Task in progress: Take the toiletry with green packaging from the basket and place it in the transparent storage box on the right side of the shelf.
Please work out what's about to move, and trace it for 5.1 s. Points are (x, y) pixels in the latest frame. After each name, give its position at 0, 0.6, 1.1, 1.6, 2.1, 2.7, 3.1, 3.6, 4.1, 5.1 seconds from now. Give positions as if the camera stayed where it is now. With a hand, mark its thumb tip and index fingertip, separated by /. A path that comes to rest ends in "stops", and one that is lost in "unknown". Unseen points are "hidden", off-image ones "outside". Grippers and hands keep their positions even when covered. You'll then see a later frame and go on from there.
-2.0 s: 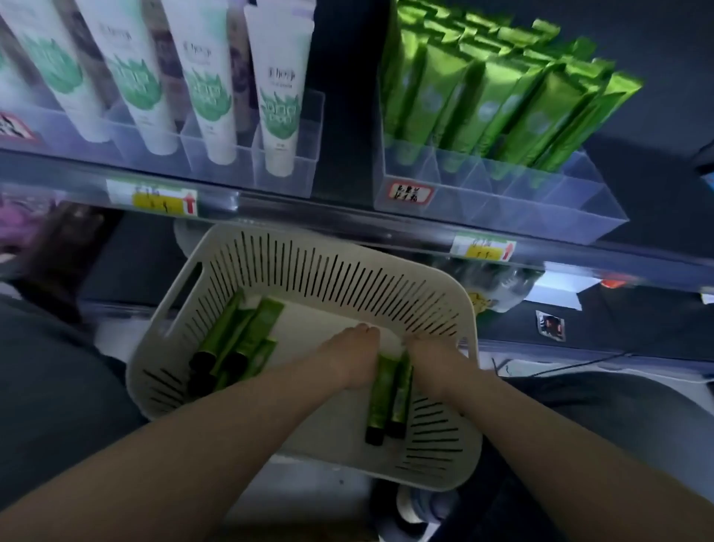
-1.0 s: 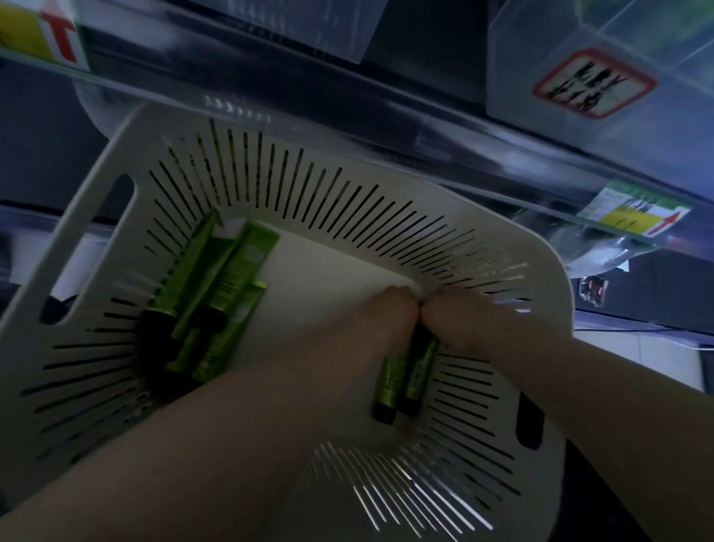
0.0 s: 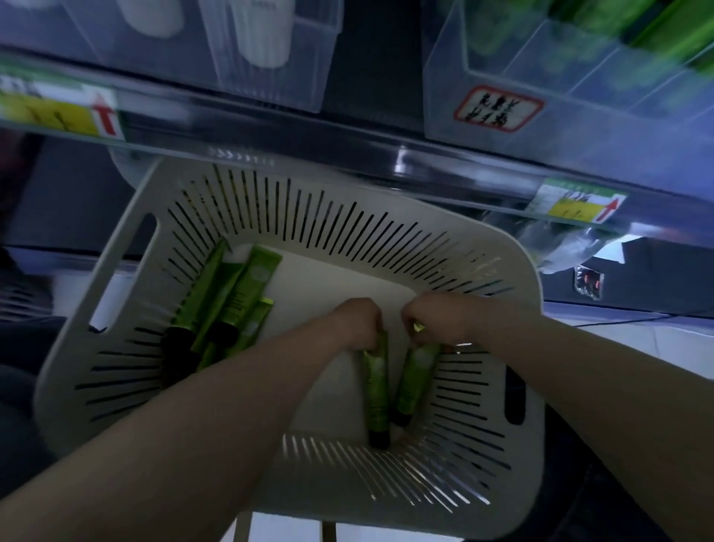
green tube with black cap: (376, 389) (363, 377) (392, 372) (585, 334) outside outside outside outside outside outside
green tube with black cap: (415, 380) (419, 359) (459, 374) (643, 340) outside outside outside outside outside outside
left hand: (379, 347)/(375, 326) (366, 346)/(371, 332) (418, 335)/(425, 330) (671, 274)/(656, 269) outside outside outside outside outside unknown
right hand: (409, 341)/(410, 330) (432, 339)/(431, 333) (493, 347)/(475, 333) outside/(709, 287) outside outside outside outside outside outside

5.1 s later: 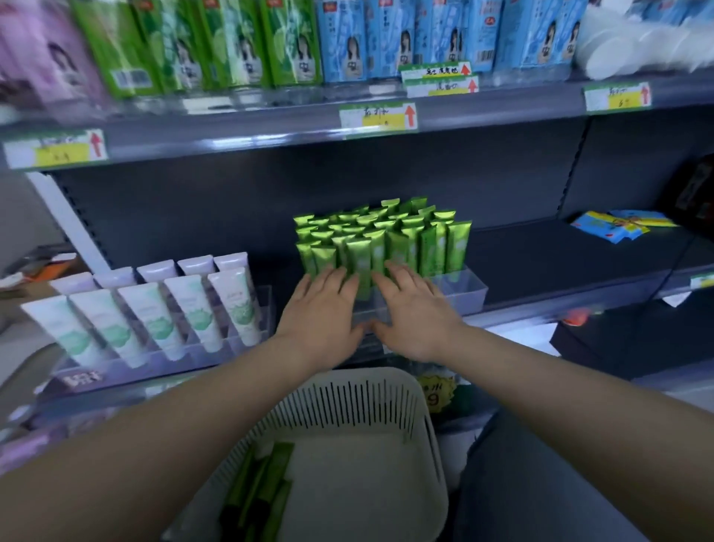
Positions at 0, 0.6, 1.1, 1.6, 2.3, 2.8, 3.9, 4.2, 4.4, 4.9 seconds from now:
green tube with black cap: hidden hidden hidden hidden (231, 526) (233, 511) (257, 515) (266, 520) (260, 520) (265, 482)
green tube with black cap: hidden hidden (257, 474) (257, 474) (257, 474) (259, 480) (263, 495) (273, 498) (276, 498) (282, 492)
left hand: (371, 315)/(358, 263) (280, 428)/(276, 386) (255, 457)/(259, 441) (247, 459)/(257, 454) (255, 461)/(261, 446) (252, 463)/(268, 443) (248, 479)/(255, 475) (263, 487)/(269, 483) (260, 490)/(259, 482) (262, 474)/(269, 458)
right hand: (365, 318)/(371, 264) (294, 436)/(295, 382) (273, 479)/(282, 435) (274, 485)/(287, 456) (257, 478)/(273, 451) (256, 496)/(274, 467) (265, 514)/(276, 460) (276, 515)/(282, 463) (280, 502)/(289, 466) (292, 487)/(295, 465)

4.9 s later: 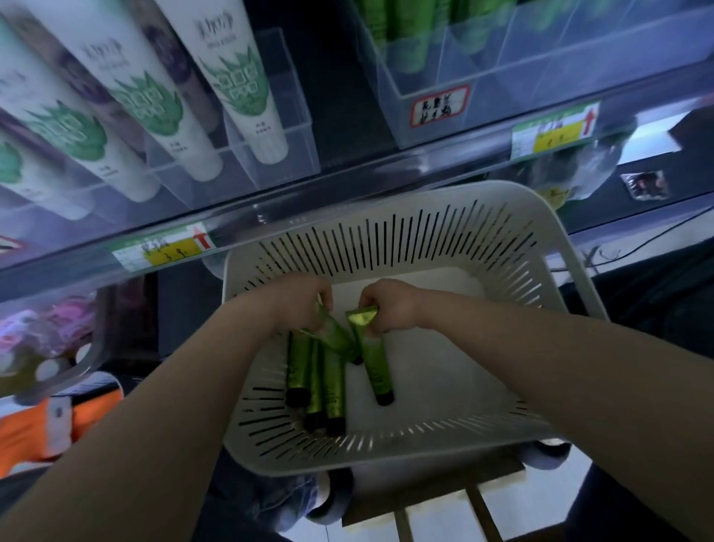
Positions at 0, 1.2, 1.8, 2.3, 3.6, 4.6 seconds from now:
green tube with black cap: (334, 334) (495, 98) outside outside outside outside
green tube with black cap: (373, 355) (661, 79) outside outside hidden outside
left hand: (328, 327)/(330, 307) outside outside outside outside (318, 306)/(307, 236)
right hand: (366, 334)/(360, 307) (606, 34)/outside outside outside outside (345, 336)/(338, 261)

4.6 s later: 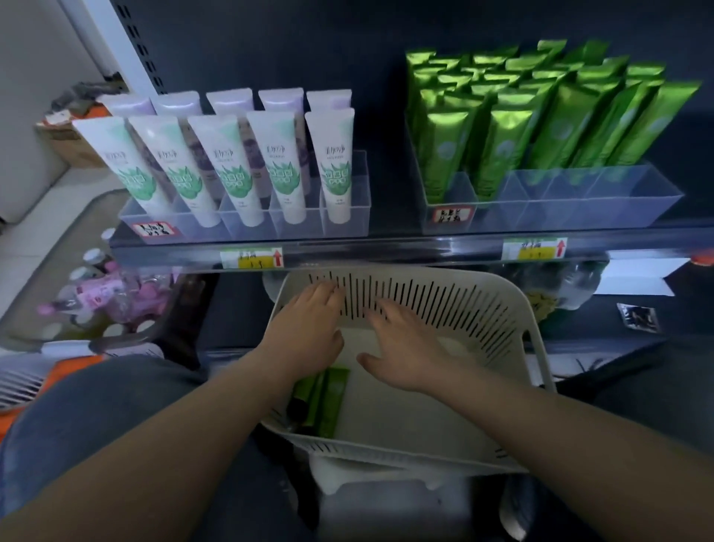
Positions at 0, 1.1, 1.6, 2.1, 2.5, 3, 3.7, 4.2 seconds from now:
green tube with black cap: (302, 394) (303, 390) (304, 394) (309, 379) (356, 358) (462, 305) (633, 155) (593, 137)
green tube with black cap: (331, 402) (327, 408) (333, 410) (350, 394) (400, 366) (500, 308) (691, 155) (646, 140)
left hand: (339, 326)/(346, 277) (314, 352)/(319, 347) (318, 366)/(319, 349) (319, 354)/(330, 347) (359, 334)/(368, 325) (461, 274)/(472, 267) (624, 115)/(635, 85) (583, 113)/(592, 94)
right hand: (353, 352)/(362, 301) (324, 391)/(334, 359) (335, 388)/(343, 362) (356, 374)/(355, 363) (403, 348)/(397, 336) (495, 284)/(490, 270) (694, 119)/(684, 108) (652, 109)/(642, 102)

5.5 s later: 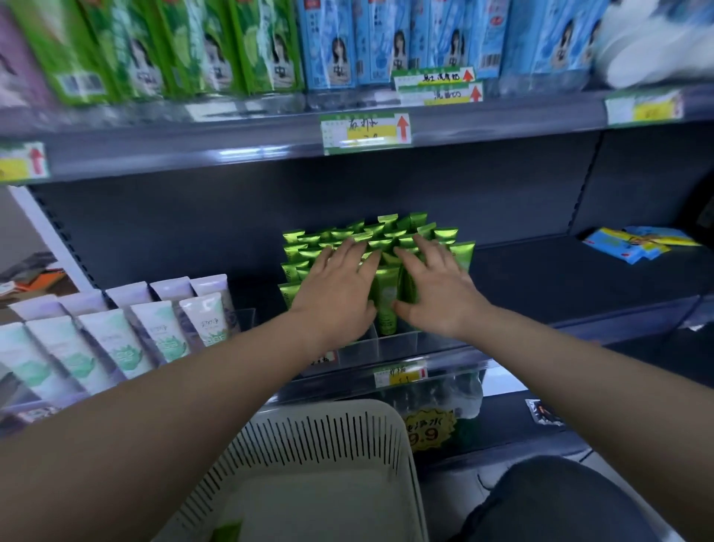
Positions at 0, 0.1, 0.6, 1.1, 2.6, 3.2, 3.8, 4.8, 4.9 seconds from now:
green tube with black cap: (226, 533) (226, 533) (226, 533) (226, 533) outside outside (293, 485) (475, 292) (480, 278)
left hand: (375, 295)/(378, 240) (367, 306)/(370, 246) (281, 422)/(284, 352) (216, 496)/(229, 435) (228, 533)/(227, 530) (249, 518)/(245, 507) (307, 443)/(300, 439) (475, 273)/(469, 260) (481, 258)/(473, 242)
right hand: (387, 298)/(395, 240) (376, 311)/(385, 246) (283, 422)/(297, 342) (234, 508)/(252, 424) outside (238, 535)/(243, 522) (299, 463)/(301, 450) (478, 283)/(489, 269) (484, 269)/(496, 255)

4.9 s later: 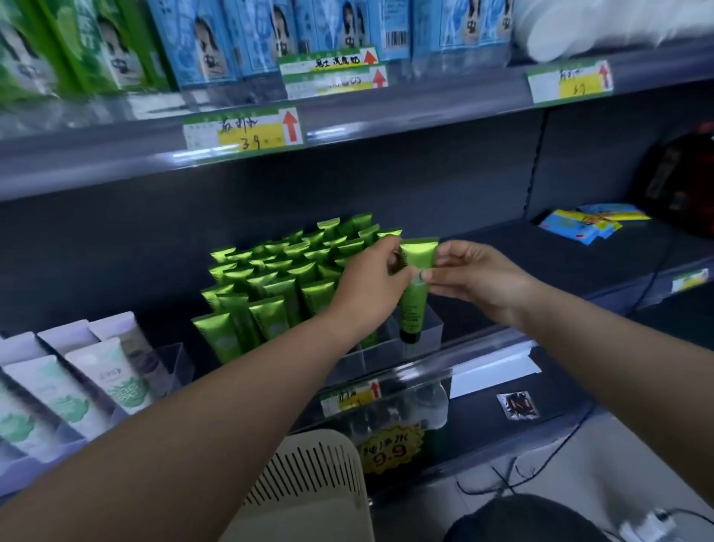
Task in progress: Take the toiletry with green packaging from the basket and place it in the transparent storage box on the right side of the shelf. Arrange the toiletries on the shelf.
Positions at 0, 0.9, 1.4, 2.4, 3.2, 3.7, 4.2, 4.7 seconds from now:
left hand: (417, 266)/(408, 248) (408, 287)/(401, 257) (404, 281)/(416, 241) (111, 421)/(108, 349) outside outside outside outside
right hand: (422, 277)/(431, 262) (418, 292)/(420, 281) (424, 270)/(421, 248) (118, 403)/(146, 328) outside outside outside outside

